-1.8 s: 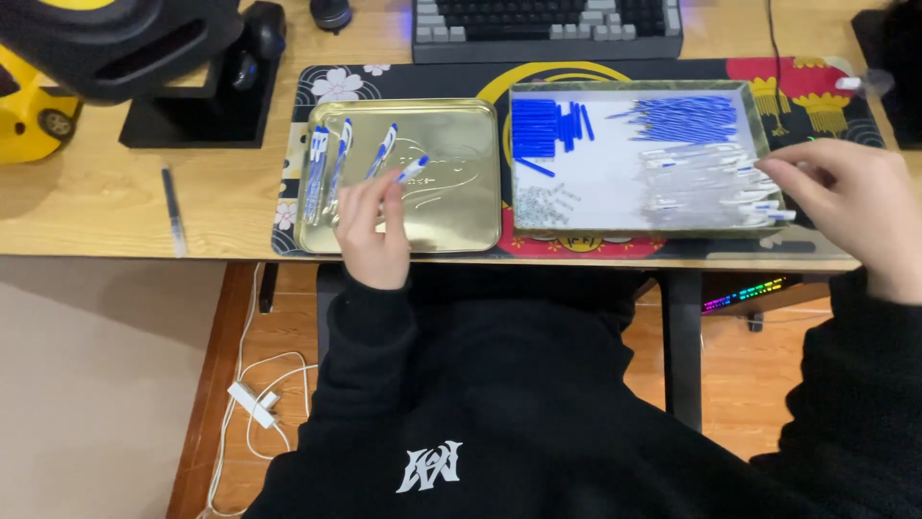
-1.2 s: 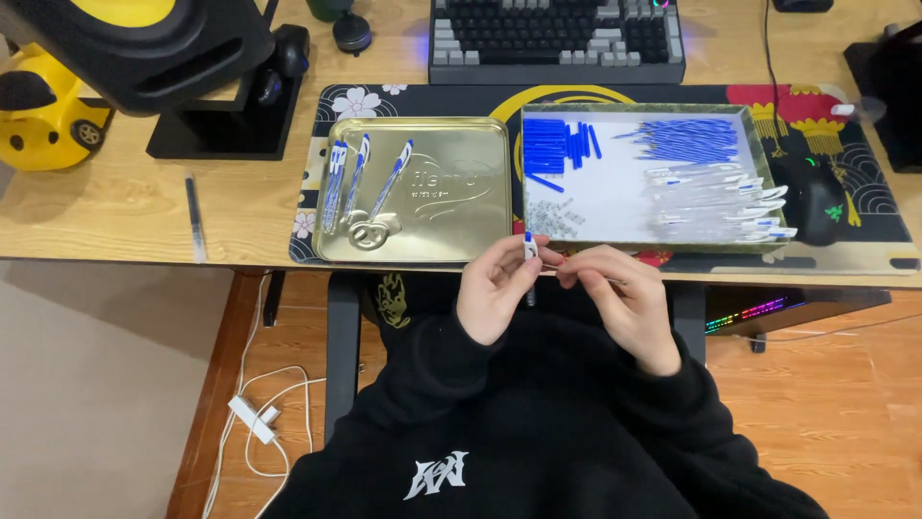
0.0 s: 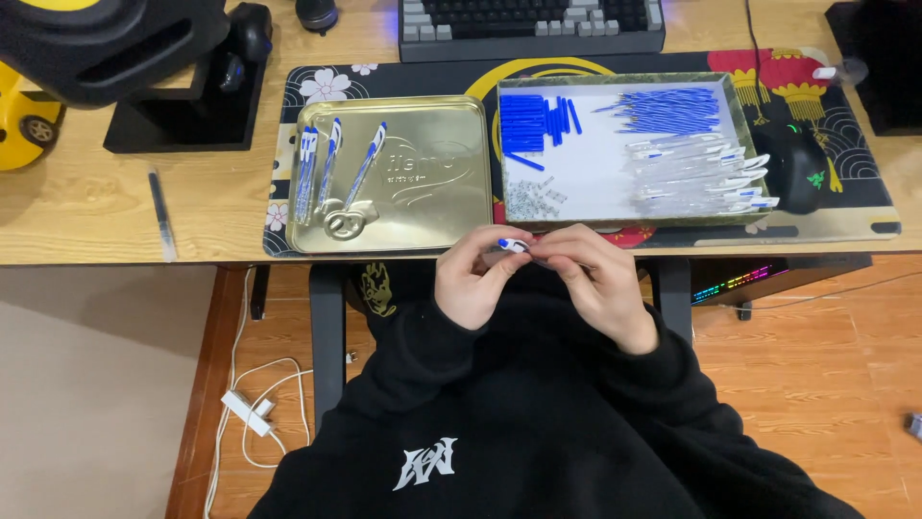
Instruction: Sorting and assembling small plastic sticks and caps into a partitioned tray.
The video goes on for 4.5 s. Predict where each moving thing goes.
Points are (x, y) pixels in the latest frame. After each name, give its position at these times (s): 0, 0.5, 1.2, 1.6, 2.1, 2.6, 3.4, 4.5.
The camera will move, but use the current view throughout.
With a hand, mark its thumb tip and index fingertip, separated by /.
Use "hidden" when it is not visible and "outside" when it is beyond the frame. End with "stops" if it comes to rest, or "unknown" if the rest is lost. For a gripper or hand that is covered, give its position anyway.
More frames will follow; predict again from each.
clear pen with white clip: (527, 251) (522, 254) (547, 268) (532, 252) (534, 253) (524, 261) (536, 272) (495, 235)
blue plastic plunger stick: (503, 244) (499, 236) (506, 244) (510, 249) (502, 250) (498, 260) (547, 272) (457, 237)
thin metal pick tool: hidden hidden hidden (630, 257) (598, 268) (589, 279) hidden hidden
left hand: (532, 251)/(525, 233) (526, 250)/(520, 233) (552, 272)/(561, 256) (535, 253)/(531, 233) (534, 254)/(528, 234) (527, 258)/(522, 248) (549, 270)/(542, 265) (487, 238)/(480, 217)
right hand: (551, 251)/(533, 254) (583, 252)/(554, 257) (558, 263)/(550, 258) (620, 243)/(571, 222) (559, 252)/(538, 254) (552, 262)/(526, 268) (542, 271)/(540, 260) (518, 241)/(500, 240)

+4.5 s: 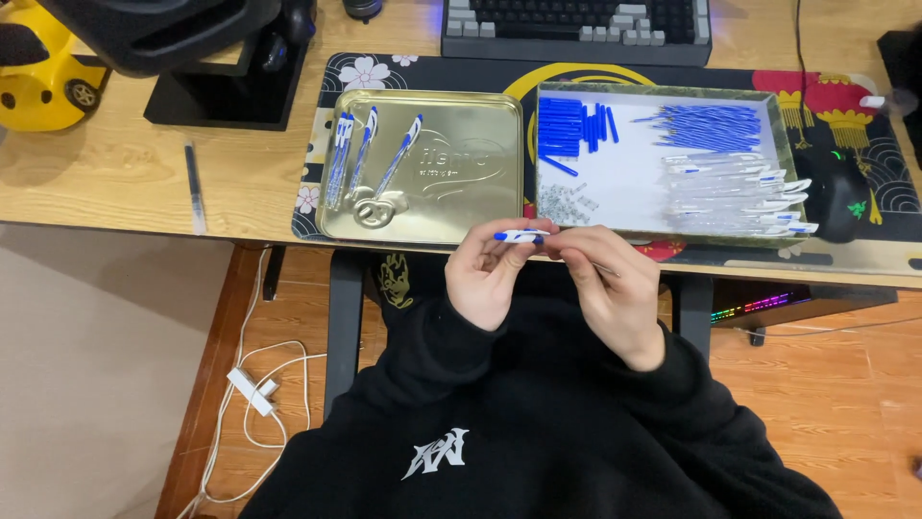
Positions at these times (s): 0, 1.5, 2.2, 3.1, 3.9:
clear pen with white clip: (539, 238) (547, 249) (571, 257) (765, 97) (779, 80)
blue plastic plunger stick: (500, 236) (578, 106) hidden hidden hidden
thin blue ink refill: hidden hidden (578, 262) (594, 207) (589, 204)
left hand: (528, 240)/(523, 218) (561, 251)/(570, 230) (513, 223)/(519, 214) (559, 241)/(564, 234) (555, 242)/(563, 233)
right hand: (565, 246)/(545, 243) (567, 109)/(570, 107) (552, 270)/(551, 234) (696, 136)/(687, 127) (682, 122)/(684, 129)

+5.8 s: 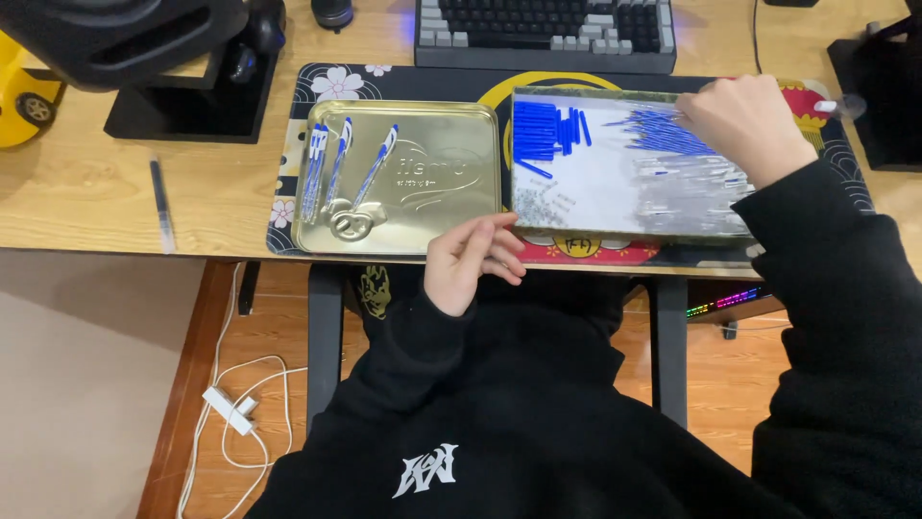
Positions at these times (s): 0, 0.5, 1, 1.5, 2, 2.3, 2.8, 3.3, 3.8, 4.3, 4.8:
clear pen with white clip: (651, 181) (725, 189) hidden hidden hidden hidden hidden hidden hidden hidden hidden
clear pen with white clip: (375, 164) (375, 164) (375, 164) (381, 159) (381, 169) (536, 226) (551, 268) (536, 265) (540, 268) (544, 281) (544, 286)
blue plastic plunger stick: (395, 127) (395, 127) (395, 127) (397, 128) (409, 138) (600, 214) (596, 254) (546, 250) (510, 261) (517, 277) (516, 283)
thin metal pick tool: hidden hidden hidden (731, 244) (647, 265) hidden hidden hidden hidden hidden hidden
left hand: (490, 223)/(517, 216) (431, 199)/(450, 191) (443, 200)/(459, 192) (381, 188)/(381, 178) (359, 202)/(359, 189) (478, 237)/(481, 215) (544, 283)/(556, 258) (544, 276)/(548, 257) (548, 280)/(541, 255) (558, 288)/(556, 268) (559, 294)/(556, 276)
right hand: (688, 122)/(701, 111) (749, 203)/(748, 177) (767, 180)/(763, 167) (767, 218)/(731, 229) (670, 230)/(643, 247) (654, 228)/(620, 220) (599, 259)/(589, 248) (628, 248)/(573, 247) (596, 282)/(563, 284) (588, 291)/(554, 289) (587, 289)/(555, 295)

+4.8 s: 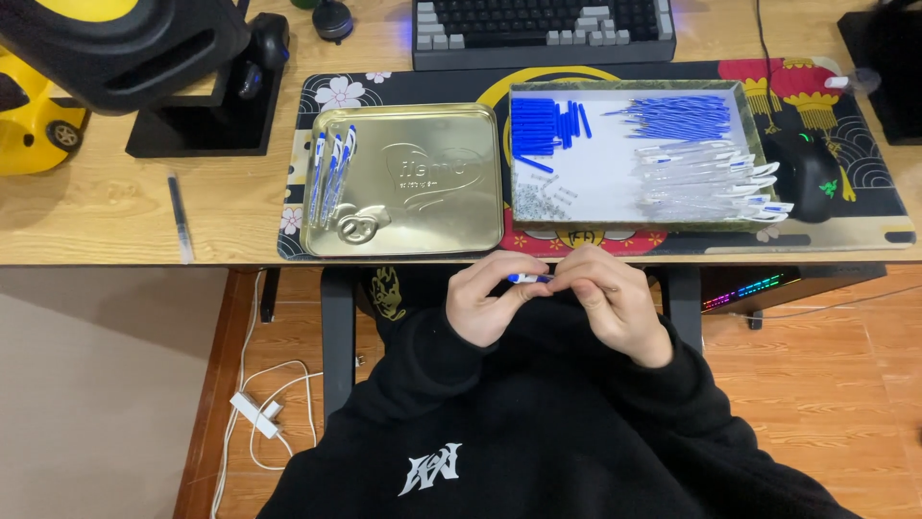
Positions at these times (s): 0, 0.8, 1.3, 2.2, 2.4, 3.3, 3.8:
clear pen with white clip: (540, 278) (528, 261) (521, 250) (506, 246) (506, 252) (526, 290) hidden
blue plastic plunger stick: (513, 277) (488, 259) (472, 248) (471, 254) (472, 259) (550, 286) (628, 150)
left hand: (551, 285)/(546, 267) (561, 287)/(575, 271) (504, 253)/(505, 235) (508, 252)/(502, 234) (509, 253)/(506, 244) (548, 297)/(557, 279) (502, 259)/(517, 265)
right hand: (576, 278)/(547, 286) (562, 284)/(559, 280) (609, 280)/(567, 259) (533, 260)/(517, 255) (528, 269)/(515, 264) (556, 281)/(553, 278) (651, 157)/(649, 141)

